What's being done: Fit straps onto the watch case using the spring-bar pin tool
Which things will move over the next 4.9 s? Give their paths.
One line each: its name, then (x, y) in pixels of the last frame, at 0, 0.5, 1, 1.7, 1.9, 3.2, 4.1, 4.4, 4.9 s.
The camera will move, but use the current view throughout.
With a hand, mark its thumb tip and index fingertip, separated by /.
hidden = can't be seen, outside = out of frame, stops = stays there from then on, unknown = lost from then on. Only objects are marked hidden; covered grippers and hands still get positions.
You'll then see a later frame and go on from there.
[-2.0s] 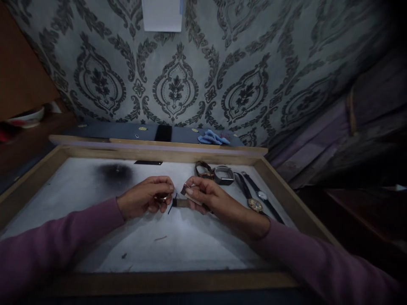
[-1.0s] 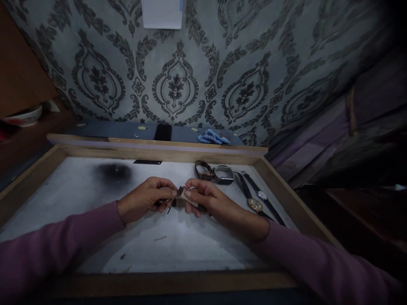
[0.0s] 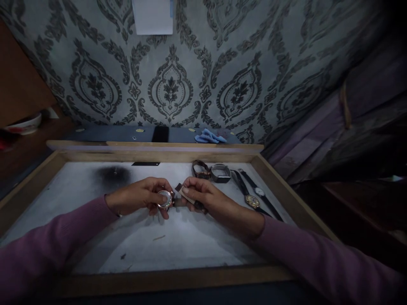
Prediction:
round metal watch case: (164, 199) (166, 196) (163, 191) (164, 191) (164, 191) (163, 189) (168, 188) stops
right hand: (179, 188)/(185, 193) (179, 190)/(184, 196) (180, 189)/(177, 189) stops

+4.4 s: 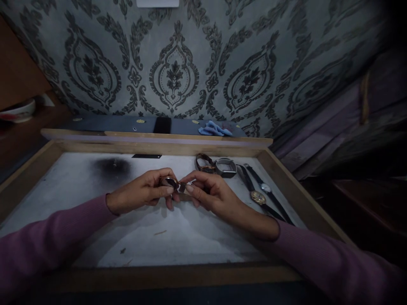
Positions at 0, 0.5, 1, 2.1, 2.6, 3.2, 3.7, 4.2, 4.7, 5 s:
right hand: (184, 186)/(180, 188) (186, 186)/(180, 186) (186, 186)/(180, 185) (186, 186)/(180, 187) (184, 186)/(180, 188) (183, 187)/(188, 191) (183, 189)/(186, 194) stops

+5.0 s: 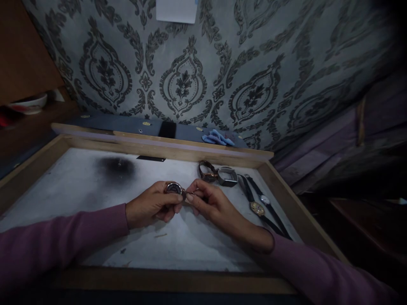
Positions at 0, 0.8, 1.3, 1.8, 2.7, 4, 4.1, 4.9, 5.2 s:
thin metal spring-bar pin tool: (190, 193) (188, 190) (192, 186) (190, 188) (195, 181) (188, 197) stops
left hand: (187, 197)/(178, 203) (181, 199)/(175, 204) (179, 199)/(174, 203) (180, 199)/(174, 203) (179, 197)/(173, 202) (178, 203)/(176, 203) (179, 204)/(177, 204) (185, 197)/(177, 202) (183, 198)/(176, 202)
right hand: (186, 195)/(189, 199) (185, 191)/(187, 199) (189, 193)/(184, 181) (190, 186)/(185, 185) (195, 183)/(192, 169) (187, 199)/(188, 206) (186, 199)/(192, 208) stops

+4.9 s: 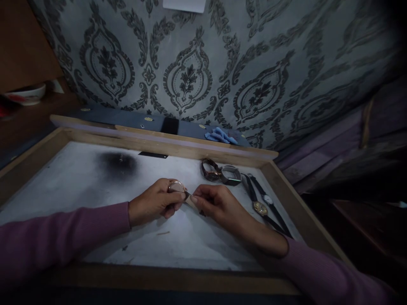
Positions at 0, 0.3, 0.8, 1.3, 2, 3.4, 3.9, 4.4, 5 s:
right hand: (190, 197)/(197, 208) (190, 197)/(196, 208) (192, 189)/(201, 206) (192, 193)/(192, 206) (191, 195)/(190, 205) (192, 195)/(190, 205) (191, 195)/(189, 203) (192, 197)/(184, 204) (192, 198)/(187, 209)

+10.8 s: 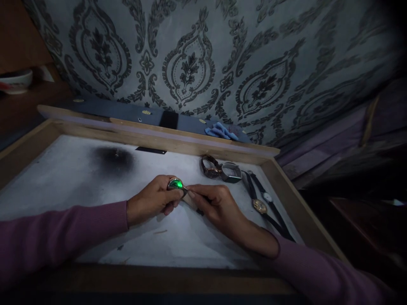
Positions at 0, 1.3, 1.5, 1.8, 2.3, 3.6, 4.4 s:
round metal watch case: (176, 185) (173, 179) (173, 179) (173, 180) (176, 183) (180, 173) (166, 165)
brown leather strap with tan lining: (191, 202) (191, 195) (192, 193) (192, 193) (191, 193) (196, 199) (123, 186)
thin metal spring-bar pin tool: (187, 190) (187, 185) (191, 185) (193, 185) (190, 188) (194, 185) (200, 173)
left hand: (187, 194)/(180, 198) (187, 187)/(178, 194) (187, 188)/(177, 192) (185, 190)/(178, 192) (189, 192)/(181, 193) (194, 180)/(182, 184) (175, 171)/(169, 167)
right hand: (189, 194)/(180, 203) (194, 188)/(185, 190) (195, 185)/(190, 190) (196, 185)/(193, 191) (192, 191)/(187, 197) (190, 186)/(190, 197) (201, 175)/(196, 181)

